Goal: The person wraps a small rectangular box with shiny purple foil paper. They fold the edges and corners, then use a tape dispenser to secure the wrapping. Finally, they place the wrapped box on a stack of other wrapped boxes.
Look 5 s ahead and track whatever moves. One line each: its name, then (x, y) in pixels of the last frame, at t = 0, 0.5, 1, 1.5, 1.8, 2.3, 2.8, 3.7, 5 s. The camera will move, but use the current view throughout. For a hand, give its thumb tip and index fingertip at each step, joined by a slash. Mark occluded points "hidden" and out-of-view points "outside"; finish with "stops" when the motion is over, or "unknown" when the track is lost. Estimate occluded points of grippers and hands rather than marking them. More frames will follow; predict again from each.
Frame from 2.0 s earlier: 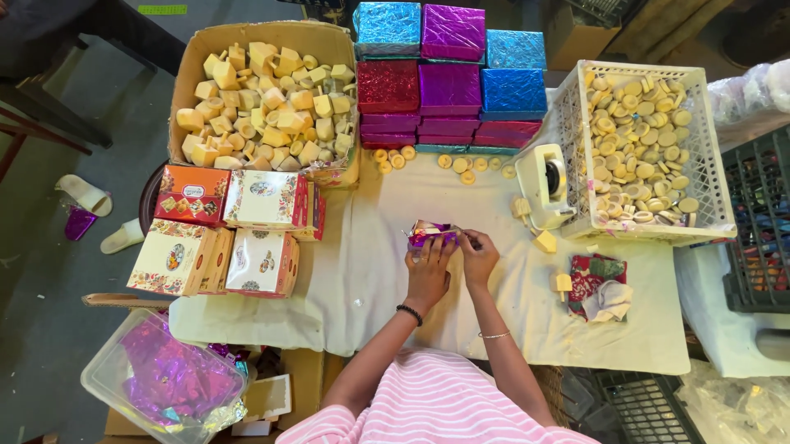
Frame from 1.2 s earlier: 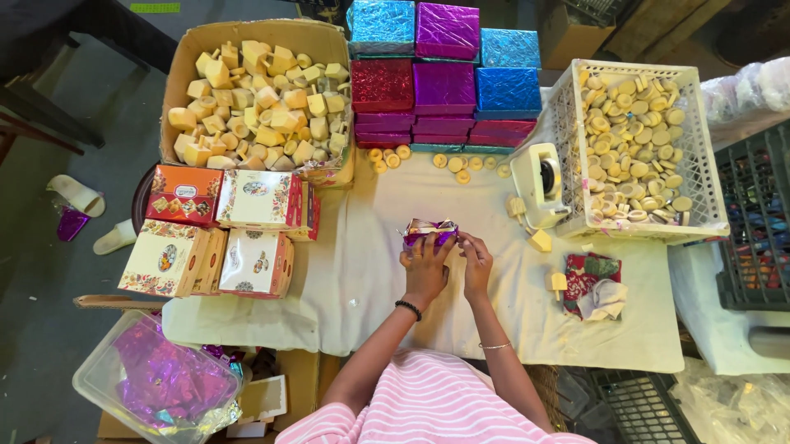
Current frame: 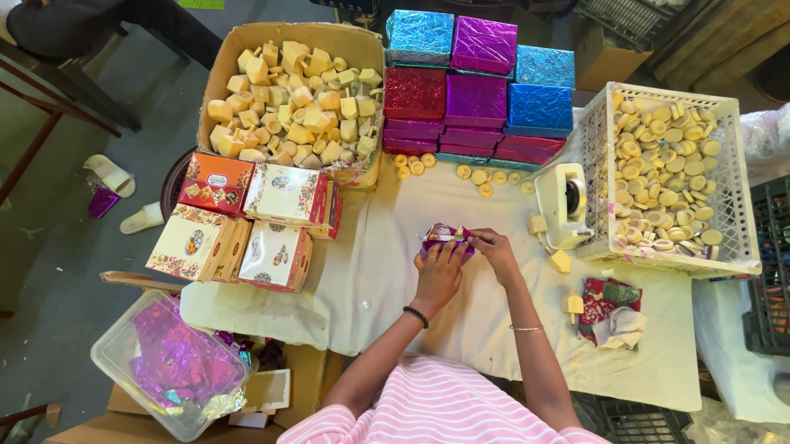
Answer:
left hand: (459, 267)/(464, 243) (451, 249)/(457, 238) (450, 238)/(455, 234) (454, 252)/(453, 240) (447, 250)/(451, 239) (445, 251)/(451, 242) (433, 247)/(426, 243) (436, 242)/(424, 241) (449, 254)/(442, 241)
right hand: (471, 240)/(466, 233) (471, 238)/(466, 232) (469, 241)/(464, 232) (470, 240)/(466, 234) (470, 240)/(466, 234) (477, 255)/(465, 243) (470, 266)/(461, 240) stops

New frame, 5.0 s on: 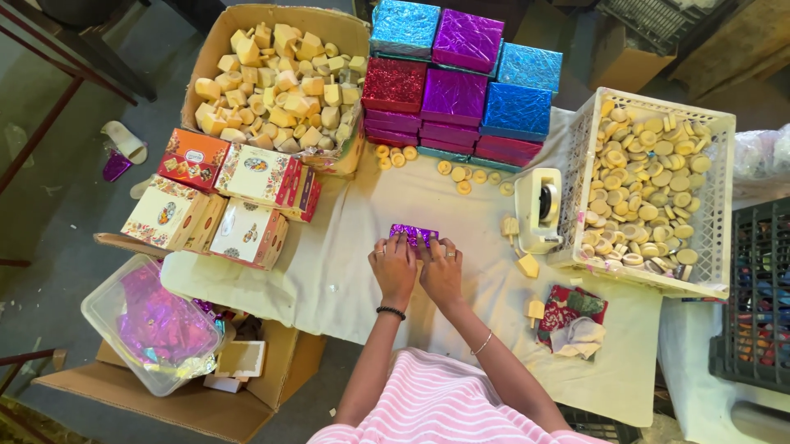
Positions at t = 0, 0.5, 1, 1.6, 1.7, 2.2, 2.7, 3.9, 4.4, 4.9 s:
left hand: (409, 246)/(403, 233) (414, 266)/(421, 230) (410, 270)/(422, 235) (410, 273)/(424, 238) (407, 272)/(423, 239) (407, 269)/(425, 235) (406, 269)/(424, 234) (405, 271)/(423, 235) (410, 274)/(421, 236) (411, 275)/(418, 240)
right hand: (429, 260)/(420, 238) (431, 267)/(430, 246) (435, 271)/(427, 248) (548, 243)/(559, 238) (554, 240)/(559, 238) (549, 239)/(555, 242) (551, 236)/(556, 239) (549, 245)/(560, 242) (481, 251)/(489, 244) (443, 234)/(453, 215)

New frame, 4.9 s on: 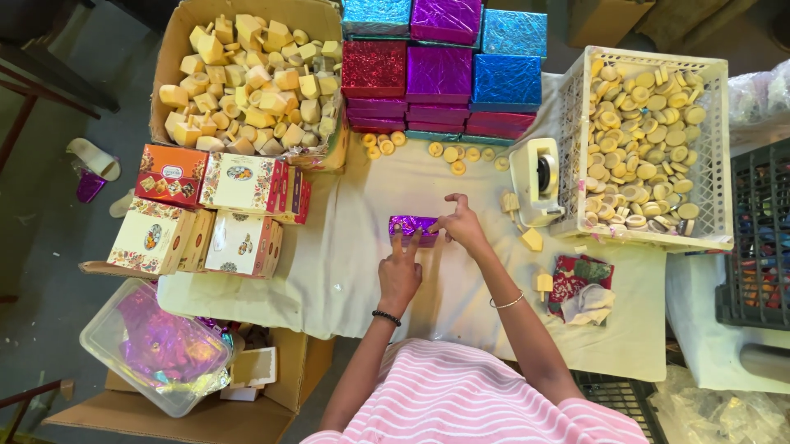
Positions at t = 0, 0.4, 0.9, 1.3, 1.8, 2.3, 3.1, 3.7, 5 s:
left hand: (413, 265)/(416, 230) (412, 266)/(418, 229) (410, 264)/(415, 237) (408, 263)/(418, 229) (406, 263)/(411, 226) (409, 263)/(409, 225) (396, 229)/(391, 206) (396, 226)/(388, 198) (398, 232)/(372, 189)
right hand: (441, 220)/(448, 199) (427, 226)/(442, 194) (434, 199)/(436, 198) (449, 234)/(472, 215) (545, 203)/(547, 203) (551, 203)/(552, 204) (549, 241)/(553, 240) (502, 233)/(506, 226) (397, 218)/(393, 167)

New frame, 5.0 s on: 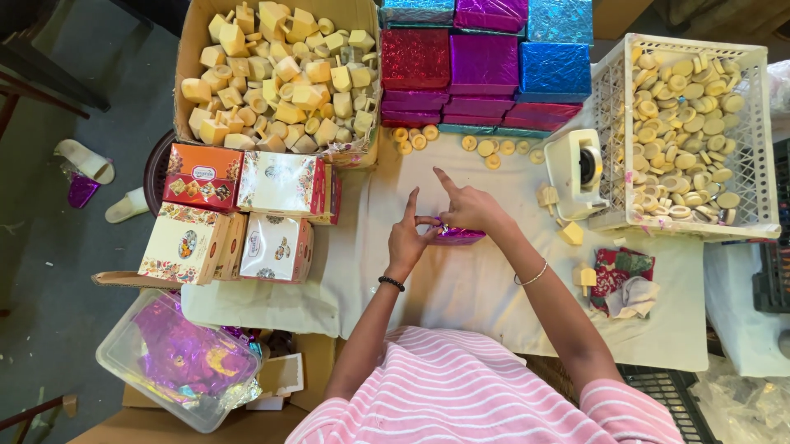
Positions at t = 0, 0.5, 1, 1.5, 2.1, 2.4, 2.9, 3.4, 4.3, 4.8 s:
left hand: (440, 231)/(413, 187) (440, 231)/(408, 184) (441, 229)/(409, 184) (442, 231)/(410, 185) (429, 219)/(423, 197) (427, 232)/(421, 201) (445, 234)/(435, 209) (450, 234)/(451, 222) (445, 229)/(446, 216) (445, 229)/(447, 216)
right hand: (443, 217)/(438, 164) (444, 225)/(431, 173) (446, 224)/(434, 179) (462, 225)/(457, 184) (469, 224)/(462, 197) (476, 238)/(474, 204) (475, 235)/(471, 210) (579, 176)/(600, 164) (600, 190)/(600, 193) (591, 202)/(596, 205)

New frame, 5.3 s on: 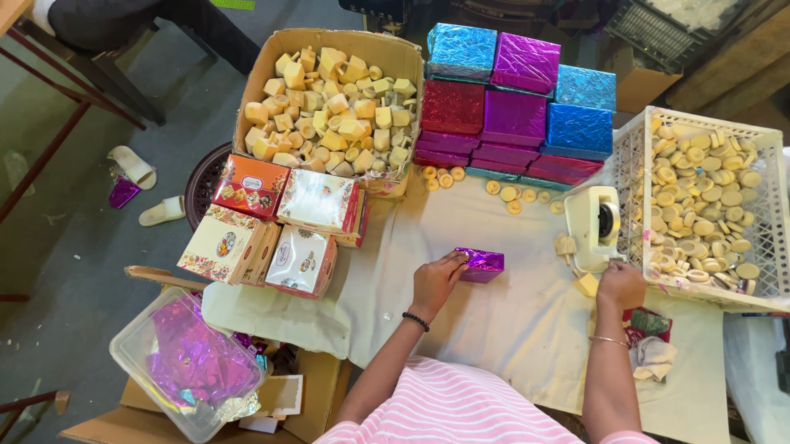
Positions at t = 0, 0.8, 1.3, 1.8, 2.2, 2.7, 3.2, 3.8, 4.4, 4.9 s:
purple foil-wrapped box: (479, 264) (479, 266) (479, 271) (479, 271) (478, 270) (478, 270) (476, 269) (462, 269) (599, 68) (588, 73)
left hand: (466, 265)/(466, 257) (466, 265)/(467, 259) (465, 265)/(464, 261) (463, 260)/(452, 241) (464, 260)/(450, 240) (463, 261)/(450, 240) (463, 261)/(450, 240) (439, 263)/(433, 248) (415, 286)/(417, 280) (415, 287)/(417, 279)
right hand: (611, 261)/(617, 262) (589, 311)/(594, 314) (519, 301)/(523, 294) (468, 278)/(471, 271) (470, 269)/(474, 260) (469, 268)/(482, 248) (473, 256)/(481, 245) (473, 289)/(485, 259) (606, 99)/(623, 68) (572, 105)/(610, 70)

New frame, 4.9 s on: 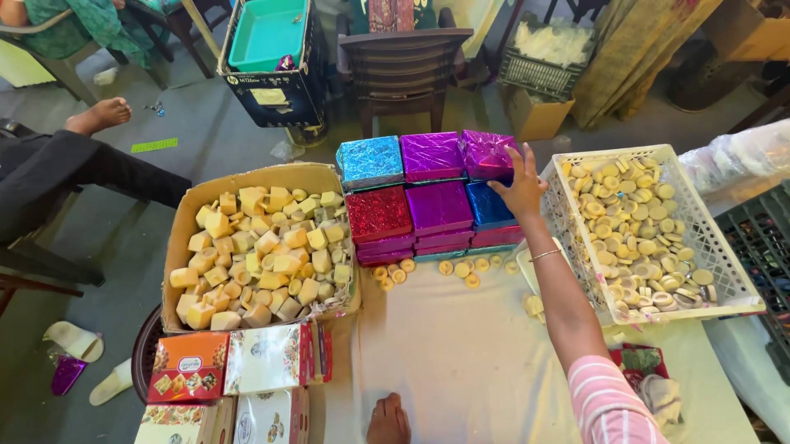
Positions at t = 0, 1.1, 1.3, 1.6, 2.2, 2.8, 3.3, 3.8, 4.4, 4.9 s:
white and red floral box: (268, 358) (268, 358) (268, 358) (268, 358) (268, 358) (268, 358) (253, 358) (251, 356) (262, 364) (386, 348)
left hand: (397, 406)/(397, 396) (395, 403)/(394, 392) (395, 406)/(394, 396) (393, 410)/(392, 400) (392, 422)/(392, 409) outside/(388, 430) (309, 372)/(275, 351) (286, 371)/(271, 348) (297, 377)/(281, 357) (405, 382)/(403, 355)
right hand: (487, 184)/(508, 148) (500, 150)/(495, 154) (499, 151)/(492, 157) (510, 185)/(497, 190) (518, 380)/(505, 373) (512, 389)/(499, 381) (514, 394)/(499, 388) (516, 399)/(501, 393) stops

